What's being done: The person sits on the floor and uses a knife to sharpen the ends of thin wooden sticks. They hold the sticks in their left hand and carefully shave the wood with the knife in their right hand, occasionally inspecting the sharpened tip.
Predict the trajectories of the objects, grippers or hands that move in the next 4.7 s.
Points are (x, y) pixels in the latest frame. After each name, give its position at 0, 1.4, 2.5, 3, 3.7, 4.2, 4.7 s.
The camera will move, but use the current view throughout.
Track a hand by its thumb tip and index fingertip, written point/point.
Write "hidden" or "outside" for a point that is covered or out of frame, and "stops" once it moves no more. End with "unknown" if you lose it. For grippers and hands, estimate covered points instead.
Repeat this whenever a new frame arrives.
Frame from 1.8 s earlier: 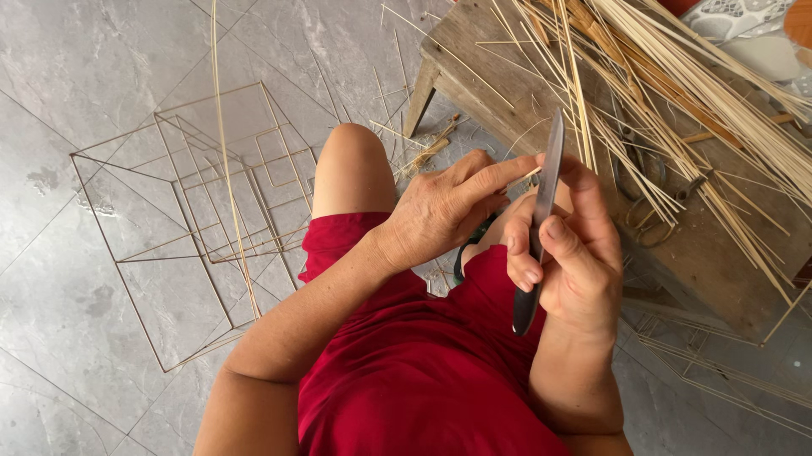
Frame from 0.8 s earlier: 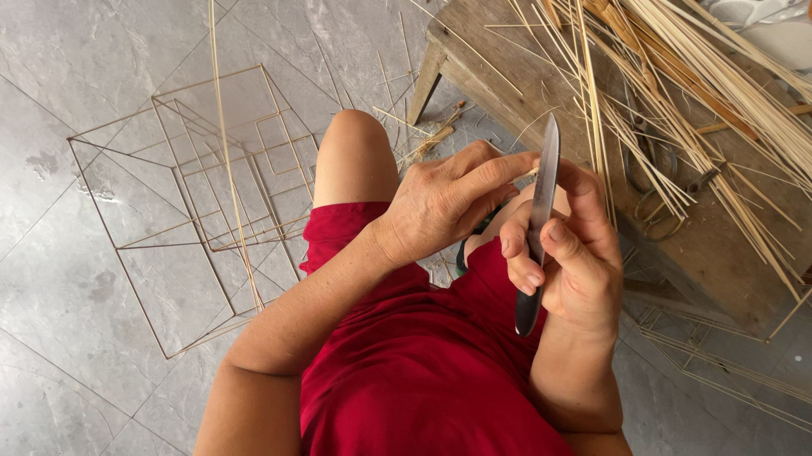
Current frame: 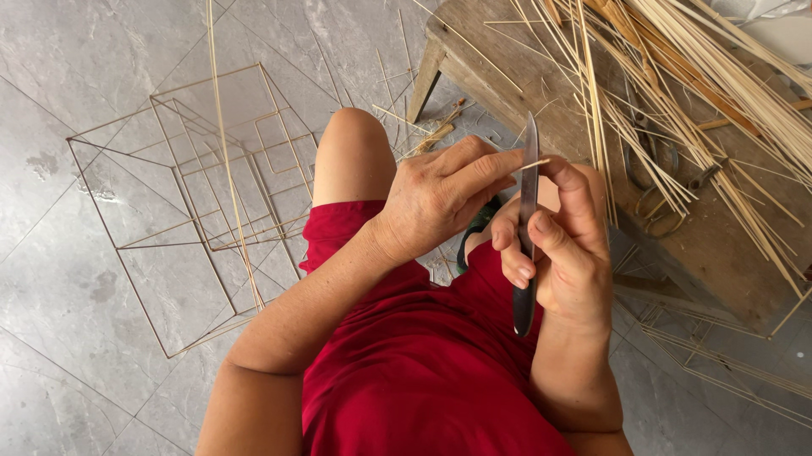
black-handled knife: (527, 225) (515, 221) (485, 208) (473, 228) (498, 223) (505, 232) (487, 242)
thin bamboo strip: (530, 165) (534, 132) (463, 88) (439, 90) (348, 170) (472, 145) (513, 167)
thin bamboo strip: hidden hidden hidden hidden (331, 184) (422, 169) (457, 169)
left hand: (508, 184)/(525, 153) (493, 180)/(482, 96) (463, 104)/(467, 103) outside (379, 24)/(393, 30) (430, 187)/(440, 185) (446, 213)/(453, 218)
right hand: (547, 213)/(536, 155) (518, 192)/(507, 152) (472, 164)/(459, 143) (456, 193)/(448, 177) (496, 181)/(484, 172) (496, 212)/(486, 174) (477, 234)/(468, 197)

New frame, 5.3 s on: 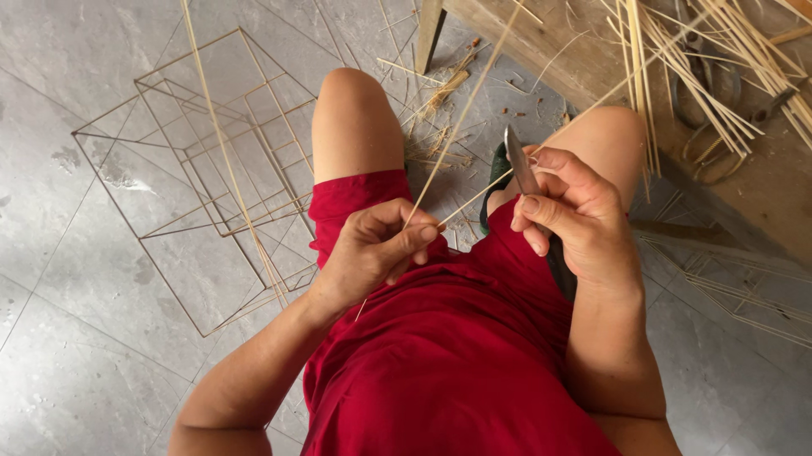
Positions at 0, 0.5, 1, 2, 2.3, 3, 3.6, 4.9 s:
black-handled knife: (535, 210) (630, 191) (701, 152) (713, 130) (640, 158) (491, 215) (575, 171) (504, 207)
thin bamboo strip: (539, 148) (606, 145) (536, 159) (512, 160) (417, 98) (500, 115) (515, 136) (546, 106)
thin bamboo strip: (452, 137) (443, 116) (370, 121) (383, 110) (395, 115) (428, 132) (349, 138) (428, 117)
left hand: (426, 228)/(435, 233) (386, 251)/(393, 256) (328, 251)/(336, 255) (311, 254)/(317, 255) (321, 214)/(326, 221) (435, 189)/(440, 192) (385, 223)/(391, 226) (427, 181)/(441, 185)
right hand: (527, 202)/(522, 159) (627, 172)/(638, 130) (705, 116)/(712, 73) (725, 83)/(737, 50) (638, 128)/(649, 58) (475, 203)/(459, 158) (567, 144)/(560, 98) (493, 187)/(475, 138)

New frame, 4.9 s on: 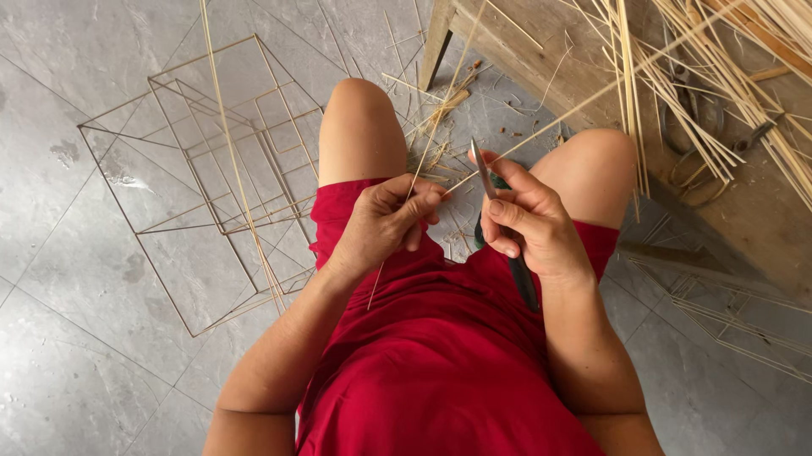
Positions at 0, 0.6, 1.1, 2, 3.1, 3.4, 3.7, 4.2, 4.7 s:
black-handled knife: (502, 222) (664, 178) (555, 115) (691, 217) (505, 251) (532, 235) (533, 237) (604, 205) (617, 196)
thin bamboo strip: (546, 129) (581, 147) (508, 185) hidden (560, 140) (567, 142) (569, 138) (575, 147) (560, 155)
thin bamboo strip: (434, 133) (311, 117) (313, 74) hidden (475, 124) (460, 124) (472, 121) (463, 129) (459, 132)
left hand: (430, 193)/(442, 198) (349, 153)/(377, 151) (525, 72)/(535, 40) outside (436, 234)/(441, 235) (416, 241)/(424, 239) (425, 231)/(433, 234) (383, 255)/(387, 256) (363, 268)/(369, 263)
right hand: (493, 203)/(477, 155) (658, 153)/(659, 108) (539, 135)/(520, 63) (704, 221)/(737, 120) (497, 235)/(482, 184) (518, 218)/(506, 169) (522, 216)/(507, 170) (602, 174)/(596, 127) (618, 160)/(614, 122)

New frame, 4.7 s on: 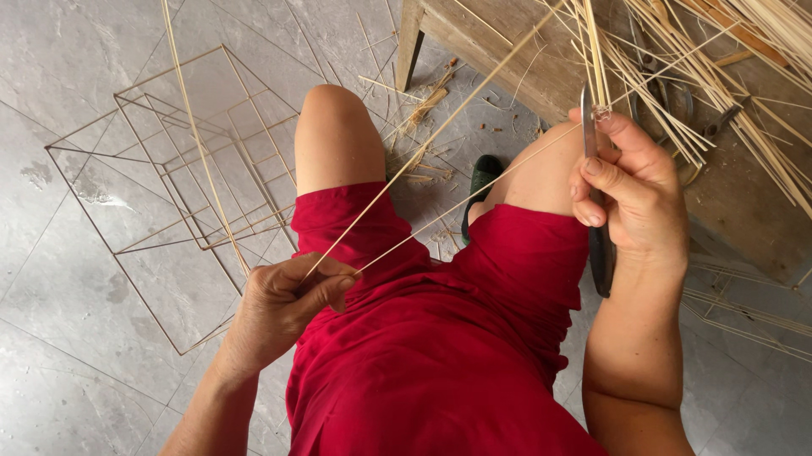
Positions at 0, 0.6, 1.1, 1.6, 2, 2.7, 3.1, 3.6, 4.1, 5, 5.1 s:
black-handled knife: (594, 193) (631, 166) (641, 151) (611, 164) (487, 212) (480, 224) (452, 251) (560, 176) (655, 148) (567, 189) (607, 172)
thin bamboo strip: (533, 156) (501, 179) (487, 182) (383, 138) (299, 141) (353, 147) (448, 151) (480, 156) (441, 146) (487, 166) (473, 160)
thin bamboo strip: (431, 139) (406, 143) (386, 143) (270, 122) (243, 143) (289, 166) (365, 164) (362, 142) (341, 149) (405, 140) (394, 144)
left hand: (346, 284)/(352, 277) (320, 296)/(329, 288) (311, 300)/(319, 294) (284, 275)/(290, 277) (281, 250)/(292, 250) (325, 235)/(332, 231) (376, 243)/(383, 239) (340, 275)/(348, 272) (335, 270)/(344, 269) (404, 237)/(408, 237) (399, 233)/(405, 235)
right hand: (591, 157)/(585, 119) (633, 127)/(627, 92) (640, 112)/(635, 80) (610, 119)/(601, 86) (463, 184)/(453, 164) (453, 206)/(442, 166) (435, 242)/(412, 192) (553, 147)/(538, 94) (678, 97)/(685, 44) (563, 142)/(552, 104) (620, 124)/(625, 73)

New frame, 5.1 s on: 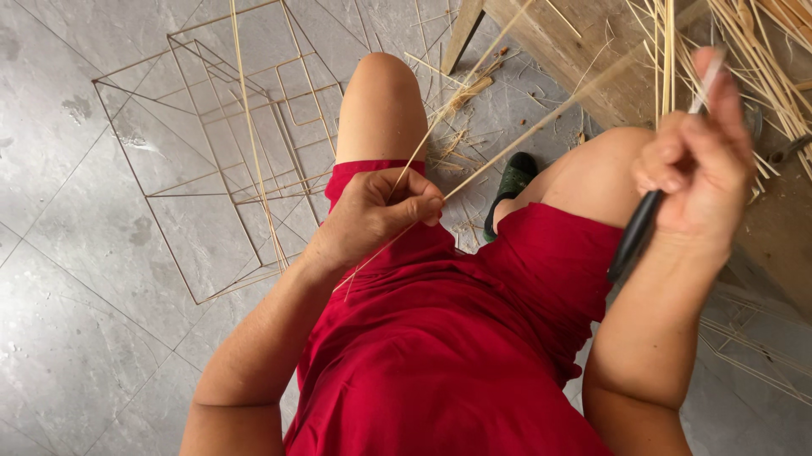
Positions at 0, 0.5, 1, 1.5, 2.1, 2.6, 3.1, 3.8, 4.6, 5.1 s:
black-handled knife: (667, 167) (500, 230) (556, 187) (505, 224) (596, 180) (553, 197) (565, 182) (491, 229) (648, 142) (728, 142)
thin bamboo strip: (527, 136) (477, 114) (515, 127) (535, 134) (513, 125) (530, 140) (531, 137) (497, 147) (512, 146) (377, 134)
thin bamboo strip: (447, 106) (422, 108) (456, 100) (440, 108) (420, 114) (443, 115) (440, 115) (435, 118) (392, 116) (286, 57)
left hand: (436, 201)/(440, 205) (462, 120)/(468, 121) (453, 176)/(458, 173) (430, 198)/(432, 199) (416, 200)/(421, 199) (433, 202)/(437, 204) (422, 211)/(424, 212) (421, 210)/(427, 214) (350, 237)/(353, 246) (243, 234)/(252, 245)
right hand: (694, 116)/(710, 62) (489, 209)/(473, 149) (559, 152)/(551, 90) (487, 203)/(465, 166) (606, 136)/(592, 97) (546, 169)/(530, 118) (559, 153)/(543, 126) (474, 216)/(456, 178) (658, 93)/(655, 59) (774, 70)/(781, 35)

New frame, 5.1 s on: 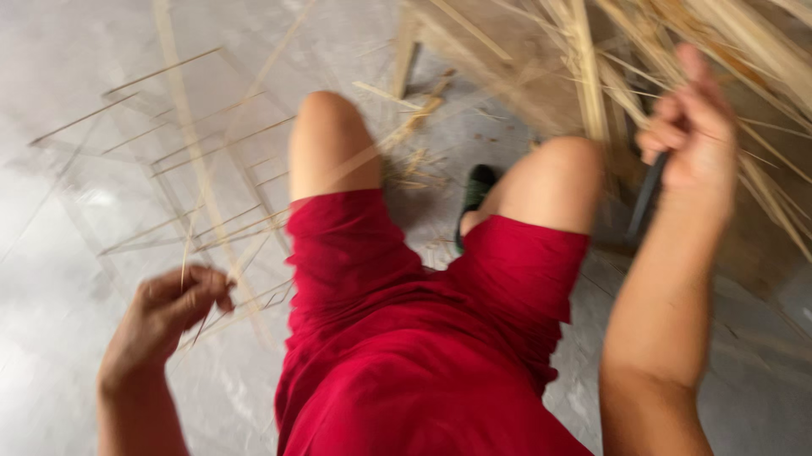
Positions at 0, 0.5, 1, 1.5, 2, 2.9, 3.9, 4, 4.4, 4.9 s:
black-handled knife: (664, 152) (525, 189) (519, 192) (517, 194) (513, 200) (514, 237) (667, 179) (682, 177) (691, 173) (731, 171)
thin bamboo strip: (343, 171) hidden hidden hidden hidden (482, 177) (494, 185) (498, 183) (499, 184) (490, 141)
thin bamboo strip: (241, 114) (156, 212) (191, 229) (205, 133) stops
left hand: (216, 280)/(227, 290) (202, 274)/(211, 271) (238, 290)/(242, 294) (226, 307)/(223, 309) (251, 229)/(256, 197) (381, 249)/(398, 243) (272, 277)/(292, 270) (271, 275)/(291, 269) (255, 278)/(276, 273) (216, 278)/(238, 270)
right hand: (689, 87)/(690, 57) (518, 144)/(507, 126) (510, 147)/(500, 136) (505, 151)/(493, 135) (500, 159)/(495, 127) (501, 212)/(483, 169) (687, 138)/(692, 104) (703, 135)/(708, 98) (711, 130)/(722, 94) (773, 117)/(783, 94)

